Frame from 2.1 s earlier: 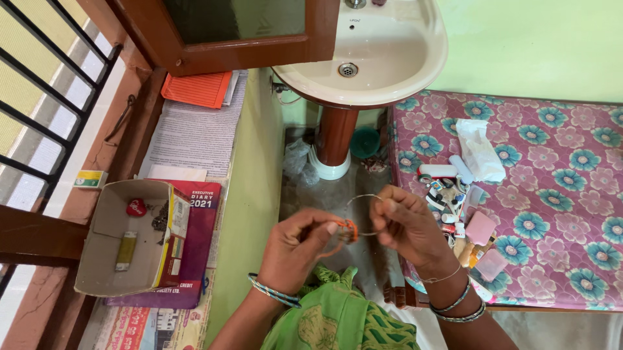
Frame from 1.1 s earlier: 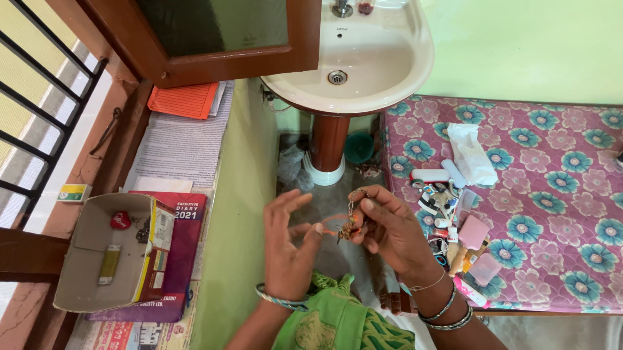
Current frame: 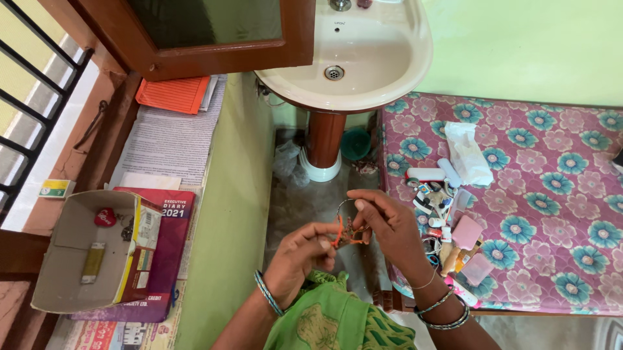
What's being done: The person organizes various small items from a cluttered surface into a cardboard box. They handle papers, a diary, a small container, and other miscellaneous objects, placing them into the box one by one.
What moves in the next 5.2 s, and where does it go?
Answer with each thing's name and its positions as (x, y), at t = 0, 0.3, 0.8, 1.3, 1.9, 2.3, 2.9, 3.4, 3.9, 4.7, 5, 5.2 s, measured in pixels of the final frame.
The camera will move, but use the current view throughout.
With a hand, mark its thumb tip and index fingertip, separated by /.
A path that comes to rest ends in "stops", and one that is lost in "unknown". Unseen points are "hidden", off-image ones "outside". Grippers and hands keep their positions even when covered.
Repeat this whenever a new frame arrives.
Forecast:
thin metal bangle: (353, 215) (343, 220) (331, 243) hidden hidden hidden (101, 269) (122, 273) (122, 273) (122, 273) (122, 273) hidden
orange beaded thread bracelet: (349, 235) (330, 243) (151, 219) outside outside outside outside outside (80, 268) (51, 217) (90, 271) (94, 284)
olive-yellow thread spool: (93, 262) (93, 262) (93, 262) (93, 262) (93, 262) (88, 263) (79, 263) (71, 263) hidden hidden hidden (44, 275)
left hand: (328, 245)/(336, 234) (340, 252)/(336, 246) (168, 225)/(173, 212) outside outside outside/(8, 240) outside outside (60, 268)/(75, 250) (56, 245)/(70, 236) (105, 265)/(103, 254) (57, 281)/(57, 264)
right hand: (361, 204)/(350, 196) (354, 209)/(343, 202) (331, 231)/(326, 231) (267, 211)/(259, 207) (100, 266)/(84, 243) (90, 258)/(72, 254) (120, 267)/(123, 260) (135, 266)/(124, 262) (121, 267)/(100, 254) (120, 171)/(121, 179) (82, 243)/(89, 239) (107, 270)/(108, 264)

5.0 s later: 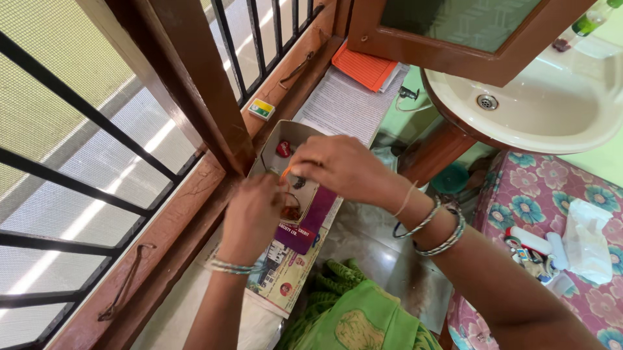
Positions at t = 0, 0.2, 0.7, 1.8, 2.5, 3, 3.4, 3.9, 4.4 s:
olive-yellow thread spool: hidden (265, 183) (265, 166) stops
small white square card: hidden hidden hidden hidden hidden (434, 272) (435, 266) (433, 280) (426, 282)
small white square packet: (486, 278) (486, 278) (486, 278) (486, 278) (486, 278) (486, 278) (488, 266) (470, 333) (465, 310)
left hand: (278, 193)/(279, 183) (254, 189)/(258, 176) (350, 220)/(358, 203) (480, 305)/(483, 288) (456, 282)/(448, 274) (421, 271)/(420, 274) (421, 269)/(417, 255) (418, 279)/(423, 279) (414, 281)/(418, 281)
right hand: (295, 170)/(294, 168) (277, 198)/(276, 193) (327, 208)/(327, 193) (473, 287)/(479, 281) (490, 257)/(486, 252) (458, 270)/(468, 254) (483, 268)/(486, 263) (485, 344)/(478, 341) (458, 306)/(465, 310)

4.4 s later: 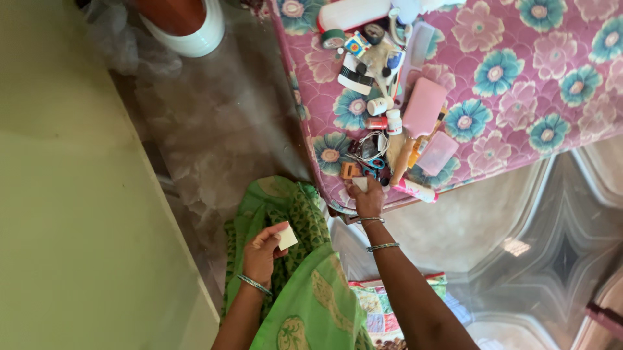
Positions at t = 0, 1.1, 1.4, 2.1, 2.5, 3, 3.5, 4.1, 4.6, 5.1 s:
small white square packet: (359, 184) outside hidden outside hidden hidden outside hidden hidden hidden
right hand: (351, 187)/(359, 182) outside unknown

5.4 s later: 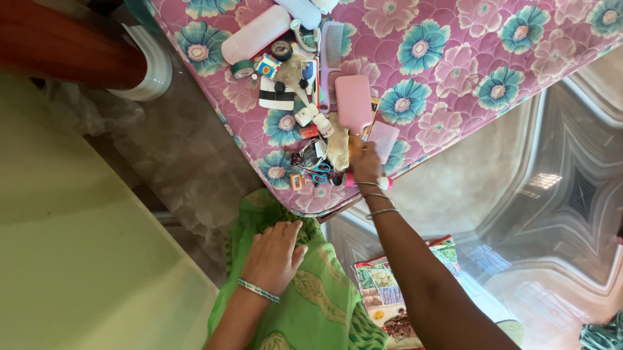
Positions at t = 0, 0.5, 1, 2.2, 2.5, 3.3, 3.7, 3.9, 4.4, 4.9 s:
pink hairbrush with wooden handle: (353, 107) (406, 58) (396, 63) stops
coiled white cord: (312, 154) (312, 154) (312, 154) (335, 140) (331, 169) (255, 231) (254, 237) (250, 255) outside outside
small green and white sachets: hidden hidden hidden (328, 141) (328, 141) (322, 129) (325, 157) (290, 180) outside outside
left hand: (304, 249)/(299, 222) (293, 239)/(286, 215) (283, 237)/(276, 215) (267, 238)/(259, 220) (279, 231)/(271, 213) (247, 229)/(255, 225) (247, 236)/(254, 232) (242, 256)/(249, 248) outside outside
right hand: (355, 148)/(364, 144) (406, 114)/(417, 101) (356, 159)/(367, 132) (337, 145)/(338, 142) (334, 171)/(331, 167) (333, 144)/(327, 130) (331, 154)/(331, 151) (299, 181)/(299, 168) outside outside

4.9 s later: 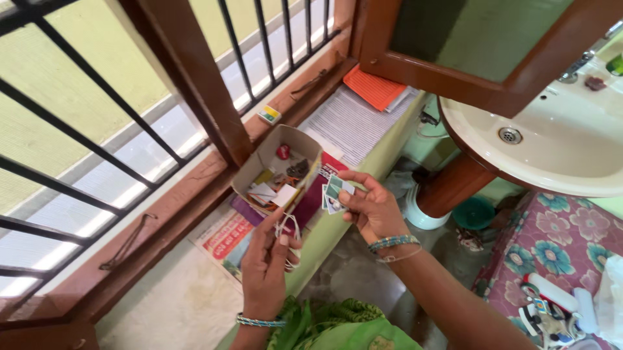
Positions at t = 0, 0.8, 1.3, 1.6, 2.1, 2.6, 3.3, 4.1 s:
coiled white cord: (288, 239) (238, 197) (241, 190) (274, 174) (281, 170) hidden hidden hidden
small green and white sachets: (337, 193) (272, 165) (266, 188) stops
left hand: (285, 238)/(280, 211) (231, 201)/(229, 180) (231, 194)/(230, 175) (261, 181)/(262, 161) (258, 184)/(265, 164) (235, 205)/(238, 186) (246, 205)/(248, 188) (247, 207)/(249, 191)
right hand: (346, 194)/(344, 174) (281, 168)/(275, 160) (293, 188)/(277, 179) (294, 165)/(289, 153) (303, 177)/(298, 166) (274, 181)/(267, 174) (280, 184)/(287, 182) (287, 179)/(290, 178)

